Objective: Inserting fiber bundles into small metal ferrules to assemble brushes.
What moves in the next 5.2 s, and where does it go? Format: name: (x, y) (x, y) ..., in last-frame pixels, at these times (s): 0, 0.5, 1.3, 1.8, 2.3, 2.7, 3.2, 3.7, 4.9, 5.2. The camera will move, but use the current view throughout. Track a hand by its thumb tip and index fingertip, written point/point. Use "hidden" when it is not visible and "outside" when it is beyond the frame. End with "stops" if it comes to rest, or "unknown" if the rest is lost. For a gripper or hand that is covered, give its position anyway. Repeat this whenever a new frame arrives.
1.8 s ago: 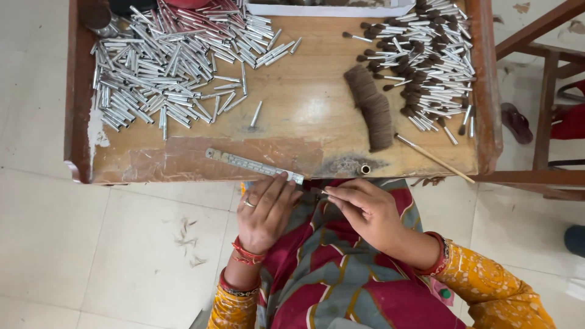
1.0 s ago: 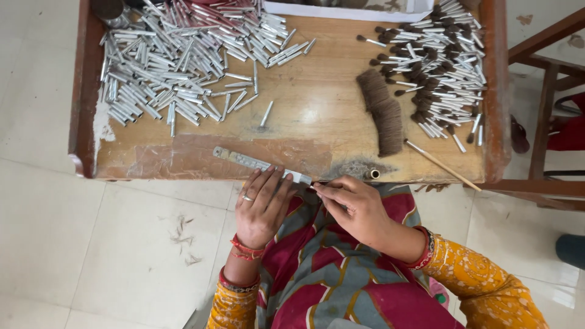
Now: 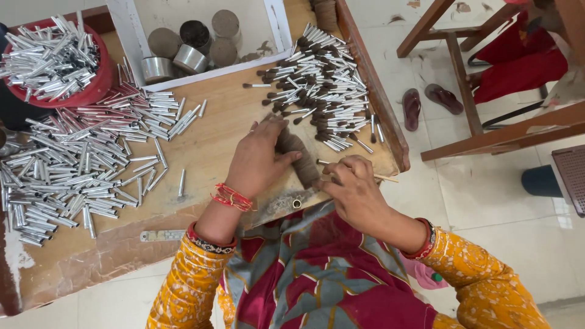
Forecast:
small tuft of brown fibers: hidden hidden hidden (311, 195) (311, 224) (322, 235) (290, 227) (296, 207) (303, 211) (305, 202)
left hand: (297, 155)/(285, 121) (312, 183)/(298, 120) (308, 175)/(295, 121) (274, 192)/(251, 161) (310, 234)/(306, 219) (310, 236)/(311, 235) (285, 229)/(289, 229) (291, 213)/(289, 201) (296, 220)/(279, 200) (226, 197)/(212, 187)
right hand: (335, 194)/(317, 184) (335, 200)/(323, 189) (328, 203)/(323, 199) (330, 204)/(317, 191) (328, 230)/(319, 216) (323, 245)/(315, 221) (322, 224)/(318, 218) (313, 201)/(307, 197) (308, 221)/(302, 205) (307, 211)/(302, 199)

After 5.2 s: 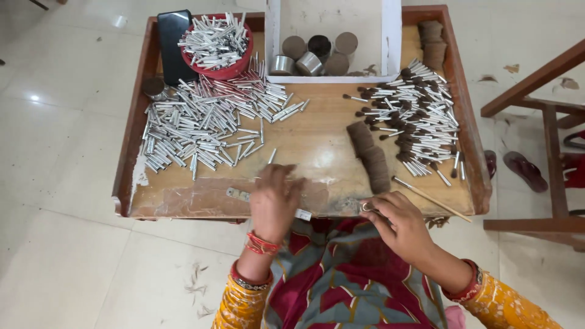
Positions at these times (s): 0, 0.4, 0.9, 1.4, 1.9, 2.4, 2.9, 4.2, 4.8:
silver metal ferrule: (272, 156) (276, 161) (279, 173) (282, 206) (286, 256) (337, 215) hidden hidden hidden
small tuft of brown fibers: (367, 207) (361, 207) (362, 201) (361, 203) (368, 201) (368, 197) (366, 198) hidden (359, 231)
left hand: (301, 182)/(292, 170) (269, 165)/(266, 164) (269, 180)/(266, 176) outside (278, 246)/(277, 248) (349, 219)/(338, 201) (370, 214)/(359, 198) (362, 214)/(359, 205) (348, 228)/(363, 233)
right hand: (367, 215)/(365, 203) (361, 216)/(358, 205) (361, 209)/(359, 199) (360, 212)/(359, 198) (364, 207)/(363, 195) (367, 205)/(366, 192) (374, 210)/(369, 194) (374, 202)/(370, 197) (375, 232)/(368, 224)

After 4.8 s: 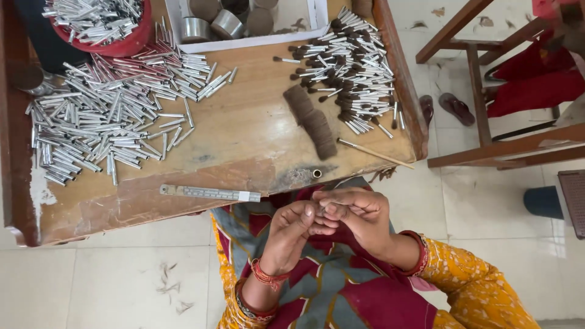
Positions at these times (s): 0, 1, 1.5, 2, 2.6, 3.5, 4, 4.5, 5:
silver metal ferrule: hidden hidden hidden hidden (293, 240) (317, 222) (317, 229) (311, 221) (314, 222)
small tuft of brown fibers: (320, 209) (333, 219) (321, 225) (339, 217) (334, 217) (321, 224) (322, 231) (315, 222) (317, 223)
left hand: (308, 208)/(324, 211) (320, 223)/(320, 219) (314, 228)/(318, 226) (278, 328)/(279, 327) (302, 244)/(286, 220) (308, 217)/(307, 216) stops
right hand: (335, 207)/(328, 200) (332, 228)/(323, 208) (335, 229)/(326, 219) (349, 218)/(346, 208) (348, 218)/(342, 211) (332, 227)/(329, 218) (329, 232)/(326, 221) (324, 225)/(318, 214) (328, 230)/(320, 217)

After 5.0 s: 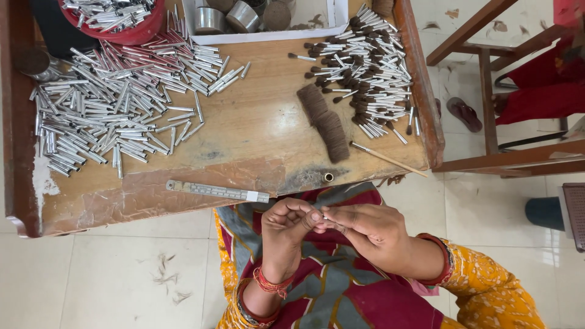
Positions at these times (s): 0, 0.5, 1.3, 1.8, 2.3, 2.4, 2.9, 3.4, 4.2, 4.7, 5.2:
silver metal ferrule: (321, 216) (320, 216) (325, 214) (323, 211) (303, 190) (299, 187) (309, 191) (310, 183) (328, 201) (326, 200) (300, 208)
small tuft of brown fibers: (326, 218) (337, 220) (337, 218) hidden hidden hidden hidden hidden (334, 197) (331, 194) (288, 207)
thin wooden stick with metal tip: (388, 159) (388, 159) (388, 159) (388, 159) (394, 158) (392, 168) (358, 206) (392, 158) stops
left hand: (315, 214)/(311, 211) (316, 217)/(311, 211) (316, 216)/(312, 211) (323, 216)/(318, 212) (304, 193)/(305, 187) (299, 189)/(300, 179) (307, 194)/(304, 189) (314, 195)/(313, 191) (333, 211)/(330, 204) (333, 216)/(325, 202) (301, 237)/(298, 228)
right hand: (337, 225)/(330, 211) (333, 237)/(335, 191) (333, 240)/(338, 210) (333, 225)/(333, 208) (385, 163)/(381, 148) (385, 171)/(379, 156) (359, 211)/(347, 198) (384, 160)/(382, 151) (337, 200)/(337, 196) (338, 206)/(338, 197) (309, 217)/(301, 206)

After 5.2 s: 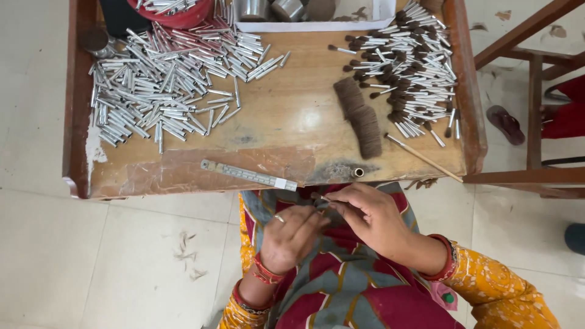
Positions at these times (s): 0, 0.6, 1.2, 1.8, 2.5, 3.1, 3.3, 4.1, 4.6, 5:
silver metal ferrule: (327, 199) (305, 191) (382, 144) (404, 141) (426, 138) stops
small tuft of brown fibers: (316, 196) (293, 188) hidden hidden hidden hidden hidden (415, 144) stops
small tuft of brown fibers: hidden hidden hidden hidden hidden (372, 173) (373, 172) (372, 200) (369, 212) (325, 190)
left hand: (325, 227)/(324, 218) (272, 194)/(268, 178) (296, 186)/(286, 169) (367, 137)/(363, 92) (371, 158)/(371, 93) (369, 152)/(373, 91) (376, 153)/(366, 94) (368, 204)/(367, 198) (363, 212)/(364, 210) (335, 179)/(335, 176)
right hand: (335, 208)/(330, 196) (312, 201)/(304, 189) (387, 153)/(387, 140) (397, 170)/(384, 156) (380, 174)/(381, 168) (384, 181)/(382, 178) (384, 180)/(383, 171) (388, 214)/(383, 198) (378, 220)/(377, 207) (391, 196)/(390, 189)

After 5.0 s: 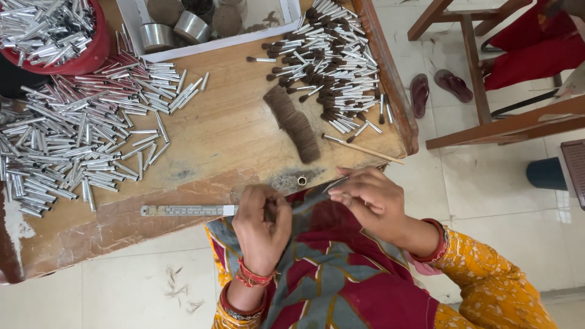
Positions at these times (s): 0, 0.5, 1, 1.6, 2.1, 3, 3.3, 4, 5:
small tuft of brown fibers: (271, 210) (308, 186) (310, 186) (311, 195) (307, 182) (312, 178) (306, 178) (302, 184) (307, 189)
small brass shaping cup: (302, 181) (311, 184) (311, 186) (312, 196) (306, 182) (311, 179) (306, 179) (302, 184) (308, 189)
left hand: (280, 196)/(278, 194) (302, 192)/(302, 179) (300, 194)/(300, 181) (302, 203)/(287, 179) (221, 117)/(210, 107) (219, 147)/(219, 131) (207, 164)/(204, 148) (308, 197)/(289, 181) (302, 198)/(298, 186)
right hand: (336, 201)/(332, 195) (325, 182)/(318, 178) (316, 197)/(311, 174) (313, 209)/(312, 171) (312, 190)/(308, 175) (312, 187)/(306, 173) (307, 186)/(302, 174) (313, 194)/(305, 176) (312, 203)/(304, 179)

